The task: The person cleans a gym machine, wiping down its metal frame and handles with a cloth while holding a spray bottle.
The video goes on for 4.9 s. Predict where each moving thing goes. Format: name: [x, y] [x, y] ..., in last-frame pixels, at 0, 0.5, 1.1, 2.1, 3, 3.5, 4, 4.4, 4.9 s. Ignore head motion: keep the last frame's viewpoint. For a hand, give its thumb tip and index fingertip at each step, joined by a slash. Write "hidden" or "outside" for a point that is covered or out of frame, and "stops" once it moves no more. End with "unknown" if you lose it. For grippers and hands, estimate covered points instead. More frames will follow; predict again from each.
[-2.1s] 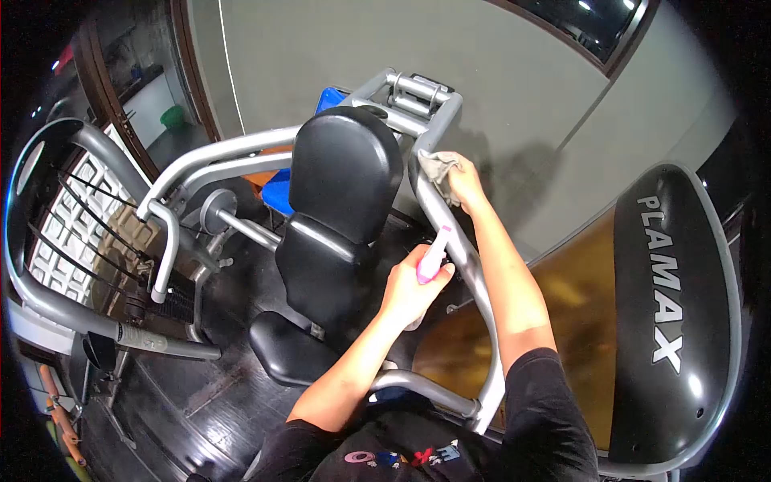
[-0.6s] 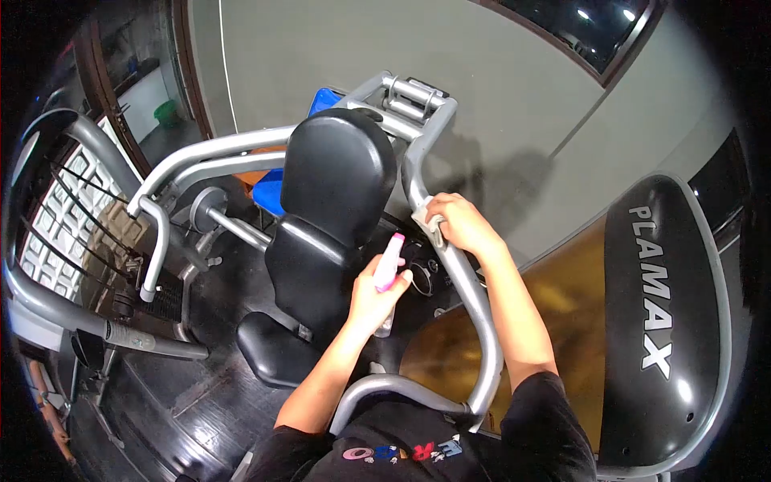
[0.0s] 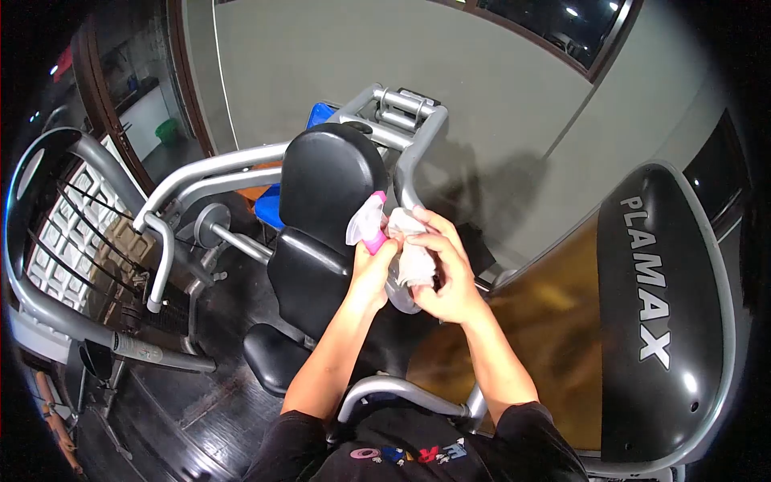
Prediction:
pink and white spray bottle: [375, 234] [364, 249] [377, 247] [361, 244] [396, 298] [390, 292] [400, 303] stops
off-white cleaning cloth: [412, 248] [402, 256] [412, 257] [425, 253] [483, 220] [482, 228] [481, 233] [481, 232] [428, 214]
left hand: [398, 238]/[393, 218] [392, 244]/[381, 223] [392, 250]/[385, 224] [380, 247]/[366, 236] [418, 301]/[410, 293] [411, 293]/[402, 288] [420, 309]/[412, 303] [420, 305]/[412, 296] [424, 302]/[413, 288]
right hand: [414, 283]/[406, 241] [411, 252]/[422, 217] [410, 258]/[421, 218] [422, 246]/[422, 228] [494, 212]/[490, 206] [499, 219]/[486, 212] [498, 222]/[489, 218] [491, 221]/[488, 215] [433, 222]/[422, 206]

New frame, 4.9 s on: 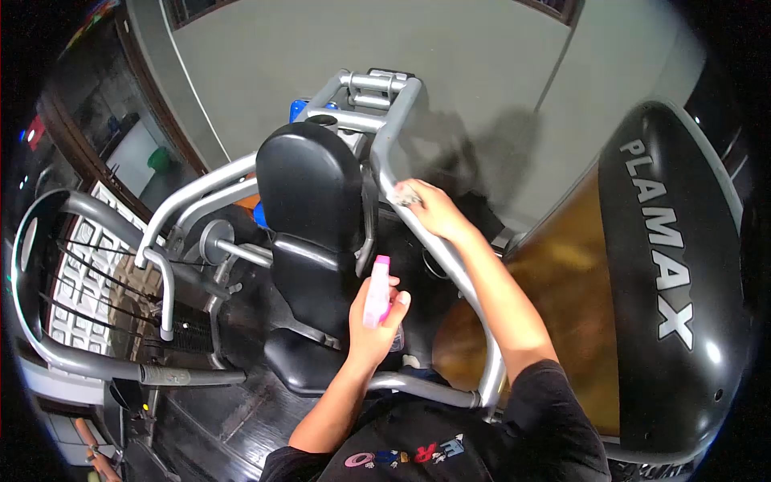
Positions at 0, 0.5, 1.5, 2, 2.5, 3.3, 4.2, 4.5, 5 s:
pink and white spray bottle: [378, 299] [390, 296] [402, 304] [404, 306] [404, 303] [376, 295] [366, 297] [374, 297] [373, 297]
off-white cleaning cloth: [407, 195] [415, 208] [416, 193] [447, 190] [452, 181] [442, 227] [403, 199] [409, 164] [387, 195]
left hand: [406, 294]/[395, 281] [410, 299]/[400, 284] [419, 309]/[412, 293] [421, 312]/[412, 295] [420, 310]/[412, 294] [403, 295]/[394, 282] [393, 293]/[382, 281] stops
right hand: [414, 202]/[399, 188] [427, 210]/[408, 196] [410, 203]/[411, 184] [450, 175]/[446, 172] [444, 179]/[445, 167] [449, 233]/[427, 213] [422, 204]/[408, 183] [423, 176]/[410, 160] [404, 198]/[383, 191]

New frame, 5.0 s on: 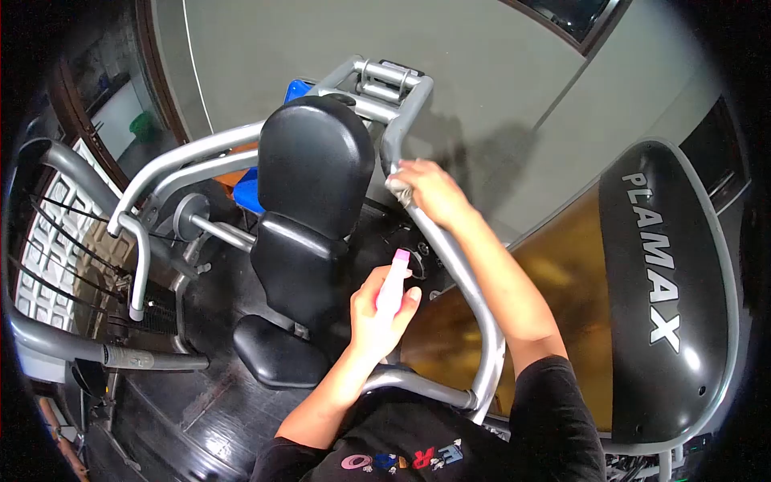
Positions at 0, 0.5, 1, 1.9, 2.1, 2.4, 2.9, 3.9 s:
pink and white spray bottle: [392, 289] [388, 287] [393, 287] [395, 289] [400, 288] [399, 288] [402, 289] [410, 292]
off-white cleaning cloth: [400, 187] [406, 193] [435, 207] [448, 264] [433, 233] [445, 239] [441, 211] [440, 240]
left hand: [416, 288]/[406, 272] [412, 290]/[404, 274] [417, 290]/[408, 275] [419, 295]/[411, 278] [424, 294]/[416, 278] [422, 295]/[415, 279] [424, 294]/[418, 278] [430, 299]/[423, 283]
right hand: [418, 192]/[396, 182] [427, 202]/[406, 188] [455, 225]/[431, 209] [439, 288]/[433, 284] [453, 239]/[433, 224] [466, 241]/[446, 222] [455, 212]/[440, 201] [461, 240]/[438, 229]

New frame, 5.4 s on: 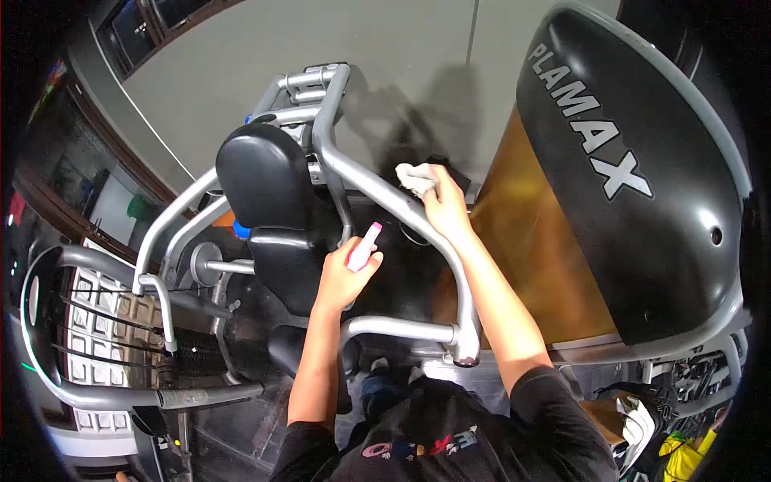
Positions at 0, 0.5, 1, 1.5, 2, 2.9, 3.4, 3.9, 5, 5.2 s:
pink and white spray bottle: [363, 251] [364, 248] [381, 259] [350, 248] [335, 269] [374, 281] [376, 283] [378, 285] [390, 290] [393, 290]
off-white cleaning cloth: [416, 180] [407, 187] [392, 193] [389, 202] [394, 203] [421, 223] [436, 217] [458, 232] [509, 262] [515, 287]
left hand: [380, 256]/[371, 250] [380, 251]/[373, 244] [394, 267]/[386, 258] [370, 250]/[362, 244] [351, 261]/[344, 256] [389, 289]/[374, 282] [390, 291]/[376, 280] [393, 293]/[380, 281] [403, 301]/[396, 293] [400, 300]/[394, 292]
right hand: [427, 190]/[421, 174] [426, 199]/[411, 182] [411, 196]/[393, 186] [407, 207]/[391, 201] [412, 213]/[395, 206] [437, 226]/[418, 220] [453, 226]/[436, 216] [475, 239]/[457, 223] [513, 271]/[509, 255] [520, 294]/[518, 279]

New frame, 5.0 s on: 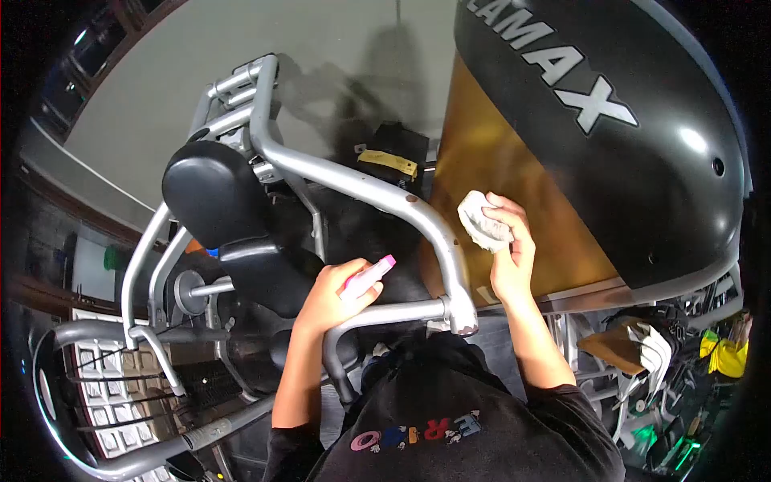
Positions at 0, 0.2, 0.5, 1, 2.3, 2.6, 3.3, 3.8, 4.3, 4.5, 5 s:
pink and white spray bottle: [365, 280] [368, 278] [355, 282] [353, 291] [355, 290] [355, 291] [361, 294] [371, 282] [388, 344] [401, 352] [420, 360]
off-white cleaning cloth: [484, 222] [497, 247] [468, 241] [436, 224] [432, 212] [391, 193] [453, 239] [491, 308] [513, 285] [515, 285] [514, 294]
left hand: [381, 288]/[372, 281] [378, 288]/[369, 280] [372, 283]/[361, 273] [366, 281]/[353, 270] [369, 284]/[357, 273] [370, 284]/[359, 274] [376, 289]/[364, 277] [385, 289]/[377, 276] [414, 347]/[408, 336] [425, 350]/[419, 342] [443, 358]/[434, 351]
right hand: [491, 230]/[483, 214] [505, 254]/[499, 238] [484, 252]/[468, 233] [447, 245]/[428, 234] [449, 209]/[426, 200] [411, 198]/[394, 187] [473, 250]/[457, 233] [513, 321]/[498, 298] [521, 295]/[515, 274] [520, 290]/[513, 274] [521, 297]/[512, 283]

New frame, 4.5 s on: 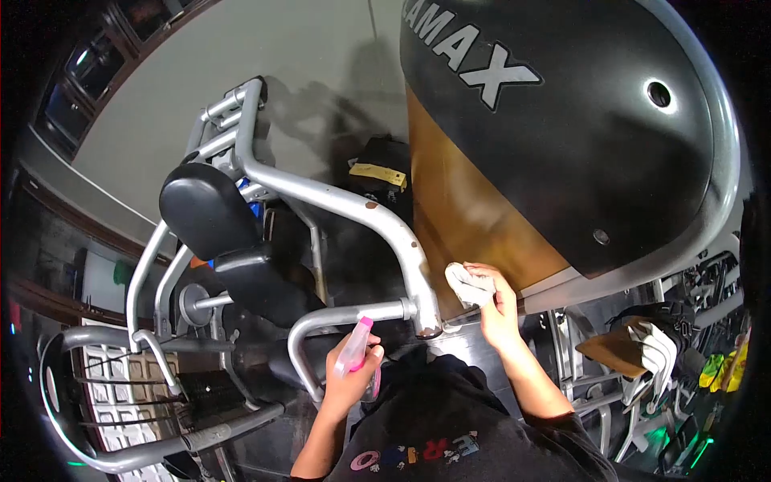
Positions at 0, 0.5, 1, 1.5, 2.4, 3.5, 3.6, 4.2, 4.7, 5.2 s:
pink and white spray bottle: [357, 351] [379, 361] [377, 379] [359, 385] [344, 385] [338, 380] [341, 380] [353, 379] [359, 379] [360, 384]
off-white cleaning cloth: [470, 284] [472, 294] [437, 253] [384, 236] [453, 329] [419, 333] [421, 310] [423, 312] [414, 316] [411, 316]
left hand: [380, 350]/[375, 342] [402, 359]/[394, 352] [398, 378]/[392, 367] [379, 391]/[372, 378] [364, 396]/[364, 382] [363, 387]/[360, 374] [365, 387]/[362, 374] [376, 387]/[373, 375] [382, 385]/[380, 373] [383, 390]/[380, 378]
right hand: [475, 289]/[468, 273] [479, 297]/[470, 283] [446, 265]/[438, 241] [390, 254]/[375, 248] [474, 342]/[456, 317] [443, 341]/[419, 327] [439, 322]/[417, 307] [440, 329]/[427, 311] [436, 333]/[415, 317] [428, 325]/[413, 314]

